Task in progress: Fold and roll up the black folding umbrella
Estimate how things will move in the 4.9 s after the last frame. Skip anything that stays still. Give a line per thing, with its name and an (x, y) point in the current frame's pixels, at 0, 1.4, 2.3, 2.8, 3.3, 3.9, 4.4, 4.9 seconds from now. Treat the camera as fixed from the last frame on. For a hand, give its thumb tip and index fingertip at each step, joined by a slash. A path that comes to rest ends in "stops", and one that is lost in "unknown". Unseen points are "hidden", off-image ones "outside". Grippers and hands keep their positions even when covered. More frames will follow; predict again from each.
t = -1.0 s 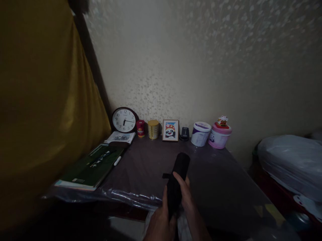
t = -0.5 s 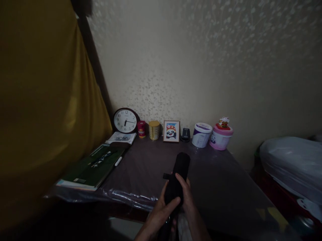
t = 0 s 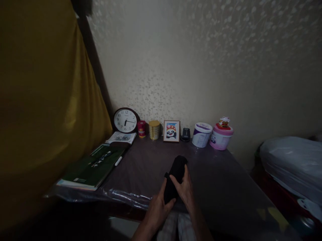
black folding umbrella: (175, 181) (174, 186) (174, 187) (174, 185) (175, 185) (175, 186) (169, 184) (172, 184)
left hand: (174, 199)/(166, 178) (170, 205)/(172, 185) (168, 206)/(164, 186) (162, 209)/(170, 190) (162, 208)/(169, 191) (159, 209)/(168, 188) (149, 202)/(154, 181) (154, 202)/(155, 176)
right hand: (173, 175)/(184, 164) (173, 177)/(173, 181) (187, 170)/(183, 170) (172, 183)/(167, 175) (173, 181)/(167, 175) (200, 178)/(197, 175) (202, 184)/(200, 181) (201, 185)/(198, 182)

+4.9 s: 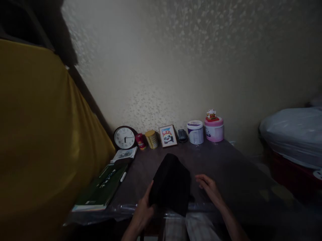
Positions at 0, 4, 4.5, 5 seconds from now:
black folding umbrella: (170, 184) hidden (180, 184) (179, 185)
right hand: (198, 179)/(196, 177) (208, 173)/(209, 174) (174, 168)/(167, 163) (170, 162)/(167, 164)

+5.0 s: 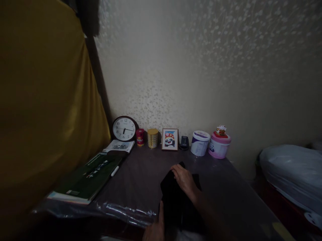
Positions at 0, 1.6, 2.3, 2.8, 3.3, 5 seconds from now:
black folding umbrella: (180, 199) (179, 197) (178, 198) (180, 195) (180, 192) (176, 188)
left hand: (162, 229)/(161, 203) (164, 225)/(169, 202) (164, 226)/(166, 202) (171, 226)/(165, 197) (171, 216)/(165, 193) (168, 220)/(174, 193)
right hand: (174, 171)/(170, 172) (173, 193)/(167, 187) (171, 174)/(169, 171) (195, 172)/(195, 168) (194, 181)/(194, 183) (165, 171)/(167, 167)

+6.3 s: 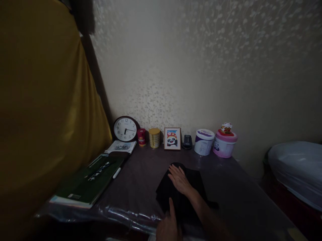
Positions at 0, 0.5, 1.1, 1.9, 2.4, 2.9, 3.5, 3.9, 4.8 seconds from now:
left hand: (176, 228)/(169, 199) (176, 229)/(170, 205) (175, 226)/(168, 201) (176, 225)/(168, 201) (175, 225)/(168, 201) (176, 226)/(167, 196) (175, 226)/(172, 197) (175, 227)/(168, 196) (174, 226)/(167, 203)
right hand: (169, 175)/(167, 170) (165, 199)/(162, 205) (202, 185)/(200, 187) (193, 172)/(189, 171) (172, 167)/(172, 164) (169, 170)/(170, 166) (168, 177)/(165, 176) (172, 183)/(168, 180) (158, 192)/(153, 201)

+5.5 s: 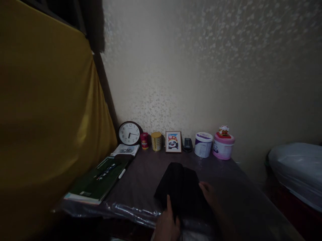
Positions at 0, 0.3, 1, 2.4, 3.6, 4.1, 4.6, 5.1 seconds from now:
right hand: (199, 183)/(198, 184) (199, 181)/(197, 183) (194, 176)/(193, 181) (171, 168)/(173, 164) (169, 168)/(169, 164) (176, 170)/(173, 166) (166, 178)/(163, 176) (169, 183)/(164, 183)

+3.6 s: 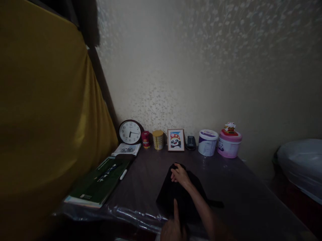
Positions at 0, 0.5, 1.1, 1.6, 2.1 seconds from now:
right hand: (173, 169)/(173, 164) (180, 171)/(176, 167) (169, 180)/(166, 178) (173, 186)/(168, 186) (176, 184)/(182, 175)

